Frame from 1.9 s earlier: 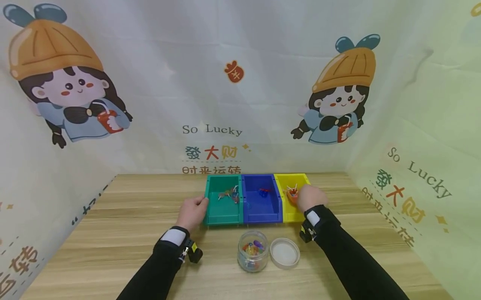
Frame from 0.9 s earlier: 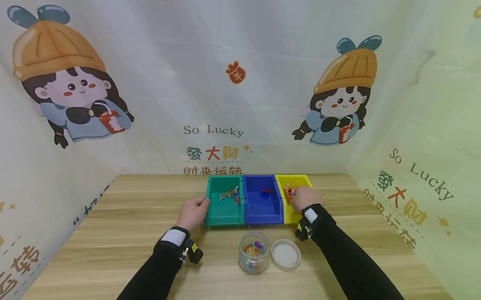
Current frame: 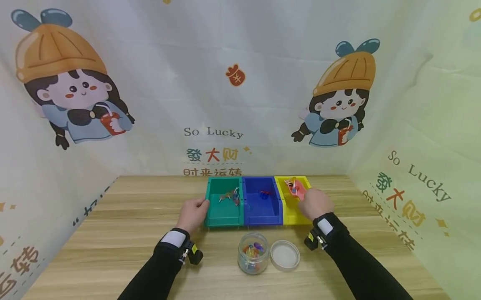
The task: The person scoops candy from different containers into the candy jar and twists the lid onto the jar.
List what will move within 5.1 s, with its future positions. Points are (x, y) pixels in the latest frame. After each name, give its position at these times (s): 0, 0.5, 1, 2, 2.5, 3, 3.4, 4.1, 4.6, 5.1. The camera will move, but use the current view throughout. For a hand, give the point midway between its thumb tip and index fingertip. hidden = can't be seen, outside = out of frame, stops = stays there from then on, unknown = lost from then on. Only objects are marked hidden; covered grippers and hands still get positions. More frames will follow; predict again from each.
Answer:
pink plastic scoop: (297, 188) (298, 188) (301, 187) (294, 187) (286, 197) (284, 214) (282, 228) (279, 238) (277, 233) (279, 233)
bunch of colorful lollipops: (293, 186) (293, 184) (296, 183) (288, 183) (278, 192) (275, 210) (273, 225) (264, 246) (254, 248) (254, 248)
left hand: (204, 195) (202, 193) (212, 196) (244, 237) (248, 242) stops
right hand: (295, 202) (295, 204) (299, 198) (295, 201) (291, 210) (291, 225) (291, 233) (286, 232) (284, 229) (288, 228)

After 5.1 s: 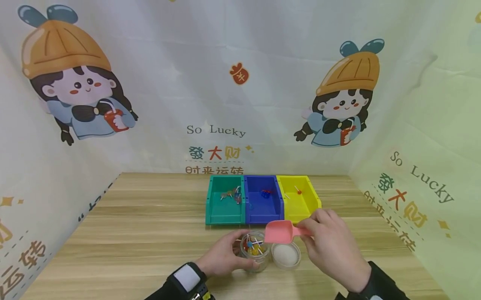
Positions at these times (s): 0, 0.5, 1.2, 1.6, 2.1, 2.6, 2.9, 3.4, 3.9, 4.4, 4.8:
pink plastic scoop: (280, 232) (289, 215) (305, 200) (305, 203) (305, 208) stops
round white jar lid: (286, 254) (286, 254) (286, 254) (286, 254) (286, 254) (286, 254) (286, 254) (286, 254) (285, 252) (287, 239) (283, 230)
right hand: (289, 227) (298, 216) (308, 203) (306, 206) (306, 208) (308, 208) (297, 211) (276, 234) (271, 244) (272, 225) (270, 223)

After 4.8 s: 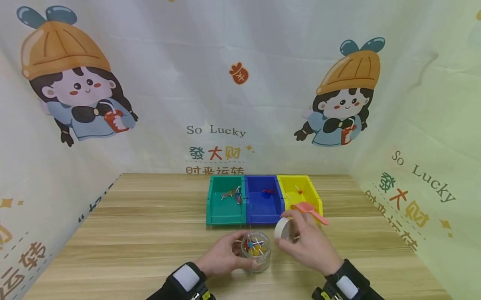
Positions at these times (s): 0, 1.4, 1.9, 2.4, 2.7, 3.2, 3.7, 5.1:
round white jar lid: (284, 231) (255, 243) (255, 243) (255, 243) (255, 244) (255, 244) (255, 244) hidden
right hand: (270, 223) (245, 243) (245, 242) (243, 245) (245, 246) (245, 243) (245, 242) unknown

